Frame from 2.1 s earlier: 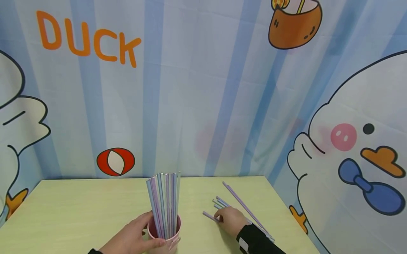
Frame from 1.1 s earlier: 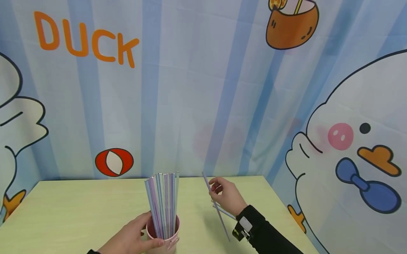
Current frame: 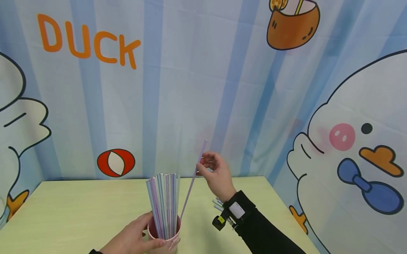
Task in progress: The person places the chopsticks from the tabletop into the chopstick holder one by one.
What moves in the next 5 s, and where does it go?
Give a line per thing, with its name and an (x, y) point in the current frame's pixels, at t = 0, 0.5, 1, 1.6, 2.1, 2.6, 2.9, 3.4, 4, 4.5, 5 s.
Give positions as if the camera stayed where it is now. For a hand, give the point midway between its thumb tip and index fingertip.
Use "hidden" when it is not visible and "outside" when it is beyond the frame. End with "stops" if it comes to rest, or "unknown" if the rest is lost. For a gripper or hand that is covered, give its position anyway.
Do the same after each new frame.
purple straw-like chopstick: (193, 179) (186, 186) (181, 197) (178, 205) stops
blue straw-like chopstick: (240, 222) (240, 222) (240, 222) (240, 222) (240, 222) (240, 222) (240, 222) (241, 222) (240, 223) (234, 226) (227, 226)
right hand: (200, 159) (191, 166) (186, 176) (183, 189) (191, 193) (216, 201) (225, 206) (227, 211) (227, 212) (222, 215) (217, 214)

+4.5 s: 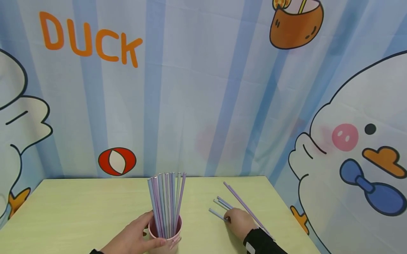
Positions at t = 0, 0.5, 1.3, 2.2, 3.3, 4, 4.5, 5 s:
blue straw-like chopstick: (235, 226) (228, 226) (211, 204) (195, 182) (182, 201) (183, 206) stops
right hand: (223, 214) (218, 213) (207, 186) (202, 163) (187, 186) (187, 196) (200, 198) (220, 200)

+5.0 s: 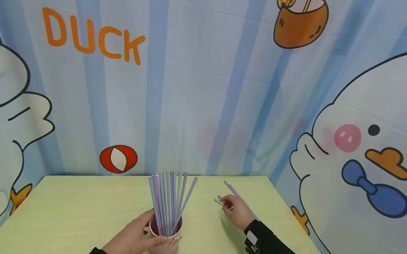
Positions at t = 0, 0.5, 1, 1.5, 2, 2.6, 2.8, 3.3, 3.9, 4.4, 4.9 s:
pale green straw-like chopstick: (242, 217) (242, 217) (241, 217) (236, 223) (232, 226) (226, 216) (220, 204) (213, 182) (202, 182) (195, 189) (188, 200)
right hand: (221, 199) (228, 206) (228, 207) (224, 211) (221, 212) (217, 195) (216, 189) (214, 172) (210, 164) (202, 173) (195, 184)

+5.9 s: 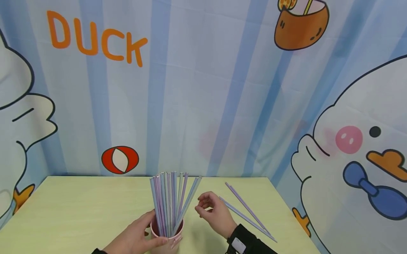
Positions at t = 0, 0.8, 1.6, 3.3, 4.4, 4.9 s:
blue straw-like chopstick: (247, 220) (247, 220) (247, 221) (233, 225) (217, 191) (205, 182)
right hand: (198, 197) (227, 204) (231, 209) (221, 210) (217, 171) (211, 164)

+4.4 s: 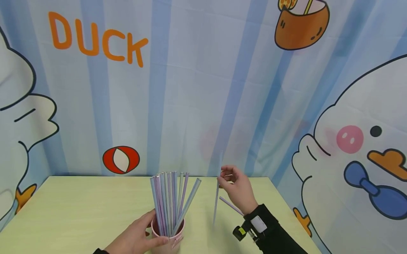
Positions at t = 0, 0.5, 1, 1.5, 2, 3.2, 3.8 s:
blue straw-like chopstick: (218, 190) (206, 181) (198, 187) (192, 199) (188, 206) stops
right hand: (218, 171) (212, 164) (206, 170) (201, 181) (194, 191) (209, 204) (229, 204)

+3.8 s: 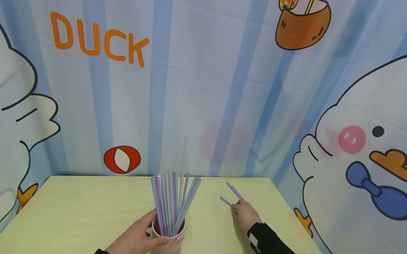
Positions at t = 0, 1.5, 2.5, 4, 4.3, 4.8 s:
purple straw-like chopstick: (246, 217) (237, 226) (227, 218) (200, 186) (198, 190) (194, 199)
right hand: (230, 204) (223, 212) (217, 194) (208, 166) (206, 172) (201, 182)

